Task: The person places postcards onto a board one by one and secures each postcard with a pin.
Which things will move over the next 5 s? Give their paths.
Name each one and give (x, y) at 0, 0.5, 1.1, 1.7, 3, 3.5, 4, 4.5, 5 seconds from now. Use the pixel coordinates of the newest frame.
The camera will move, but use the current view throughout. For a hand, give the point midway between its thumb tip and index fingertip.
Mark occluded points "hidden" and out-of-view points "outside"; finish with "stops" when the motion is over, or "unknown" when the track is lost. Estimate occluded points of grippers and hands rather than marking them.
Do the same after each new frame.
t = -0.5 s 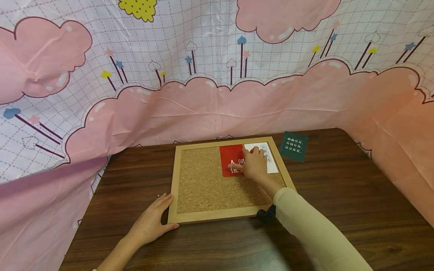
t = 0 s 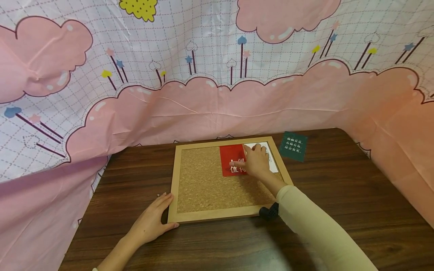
left hand: (180, 208) (180, 208) (180, 209) (180, 209) (165, 200) (157, 195) (154, 192) (158, 191) (160, 191)
right hand: (240, 153) (242, 151) (246, 155) (245, 163) (243, 167) stops

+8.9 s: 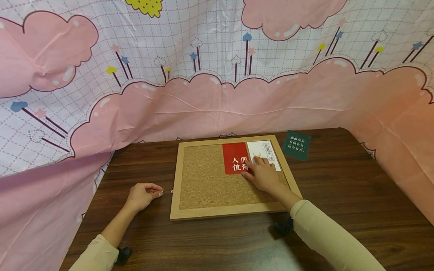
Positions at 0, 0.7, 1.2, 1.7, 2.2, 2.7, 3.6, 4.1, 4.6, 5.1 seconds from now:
small pale push pin: (161, 191) (160, 183) (163, 175) (178, 170) (188, 166) (198, 165) (208, 166) (215, 169) (220, 169) (225, 170)
left hand: (167, 191) (166, 182) (168, 174) (183, 169) (193, 165) (202, 164) (211, 165) (218, 168) (224, 168) (228, 168)

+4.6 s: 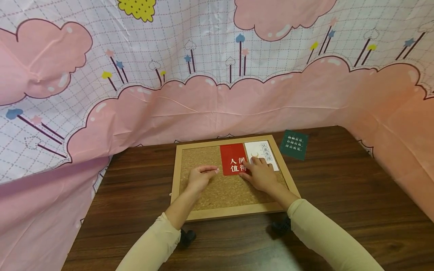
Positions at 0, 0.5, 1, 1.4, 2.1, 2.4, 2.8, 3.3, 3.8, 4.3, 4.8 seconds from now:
left hand: (221, 169) (225, 169) (228, 169) (229, 168) (230, 169) stops

